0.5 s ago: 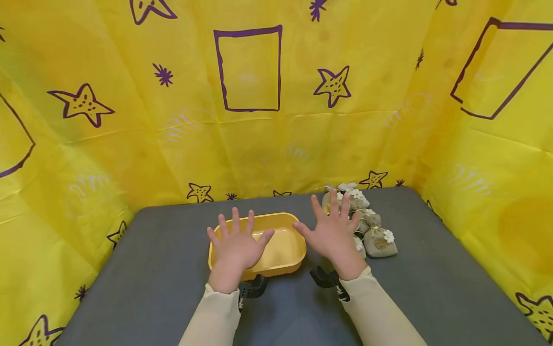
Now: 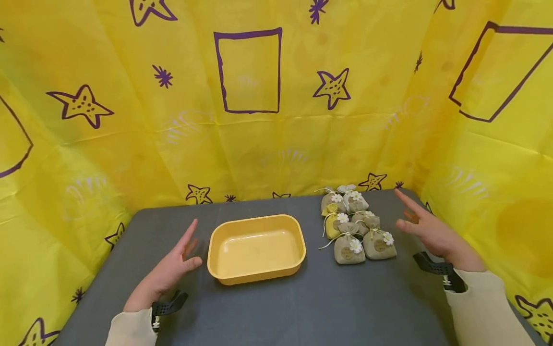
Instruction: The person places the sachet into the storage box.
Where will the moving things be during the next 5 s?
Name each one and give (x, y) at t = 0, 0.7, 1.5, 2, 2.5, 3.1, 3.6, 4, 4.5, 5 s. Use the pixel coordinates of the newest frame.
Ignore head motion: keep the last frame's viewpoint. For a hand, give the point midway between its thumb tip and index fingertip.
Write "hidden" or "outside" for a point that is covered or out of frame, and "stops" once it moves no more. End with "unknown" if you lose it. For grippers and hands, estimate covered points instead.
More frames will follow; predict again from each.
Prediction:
burlap sachet with white flower: (379, 246) (379, 246) (380, 246) (387, 231) (362, 206) (296, 210) (270, 228) (269, 234) (249, 237) (228, 240)
left hand: (197, 239) (213, 251) stops
right hand: (393, 206) (382, 241) (383, 243) (392, 233) (367, 208) (301, 213) (270, 230) (263, 234) (245, 235) (225, 239)

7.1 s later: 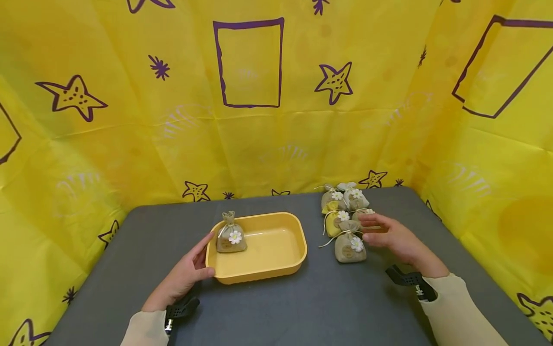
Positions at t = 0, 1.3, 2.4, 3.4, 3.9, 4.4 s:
burlap sachet with white flower: (350, 248) (349, 250) (350, 253) (350, 219) (313, 210) (276, 220)
right hand: (359, 230) (351, 249) (349, 252) (355, 219) (314, 208) (273, 217)

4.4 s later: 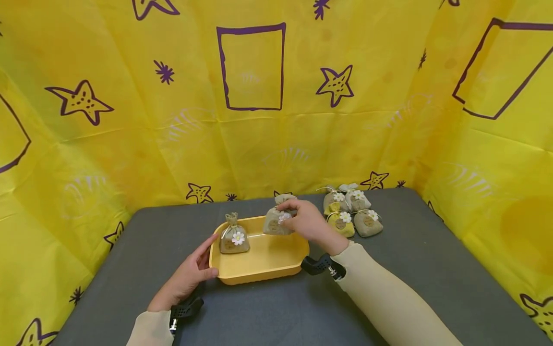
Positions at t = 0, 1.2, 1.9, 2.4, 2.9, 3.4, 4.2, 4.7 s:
burlap sachet with white flower: (278, 221) (259, 236) stops
right hand: (276, 218) (255, 238) (253, 238) (281, 228) (341, 232) (390, 233) (379, 216) (368, 216)

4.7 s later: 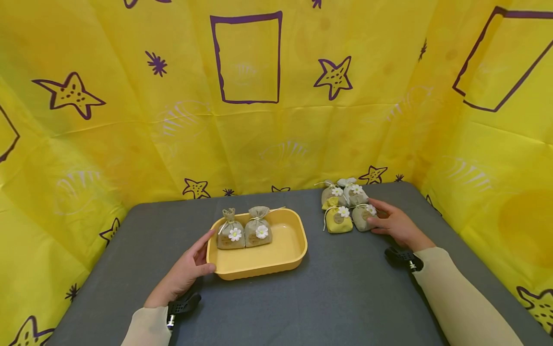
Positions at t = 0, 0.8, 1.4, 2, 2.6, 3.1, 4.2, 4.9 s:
burlap sachet with white flower: (364, 218) (366, 220) (370, 223) (376, 218) (358, 205) (303, 203) (277, 224) (278, 231)
right hand: (366, 211) (363, 218) (366, 222) (373, 216) (356, 203) (299, 201) (271, 222) (272, 234)

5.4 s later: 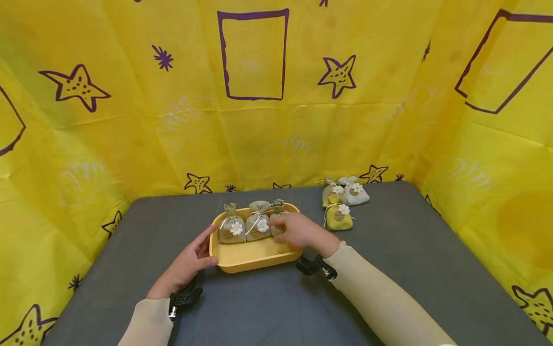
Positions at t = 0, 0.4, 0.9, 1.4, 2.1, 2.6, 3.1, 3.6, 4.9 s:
yellow sachet with white flower: (339, 218) (339, 218) (339, 218) (339, 218) (339, 218) (340, 218) (340, 222) (341, 223) (316, 214)
right hand: (267, 233) (305, 219) (365, 218) (362, 217) (340, 214) (337, 221) (340, 223) (341, 226) (312, 212)

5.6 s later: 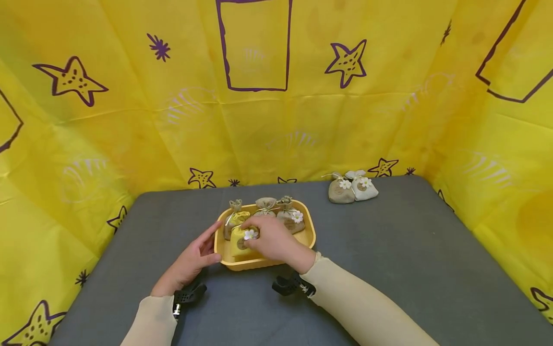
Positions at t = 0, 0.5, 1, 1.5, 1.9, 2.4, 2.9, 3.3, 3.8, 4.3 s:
yellow sachet with white flower: (244, 240) (238, 245) stops
right hand: (239, 238) (241, 244) (233, 250) (262, 237) (325, 229) (386, 218) (392, 193) (381, 185) (365, 188) (362, 192)

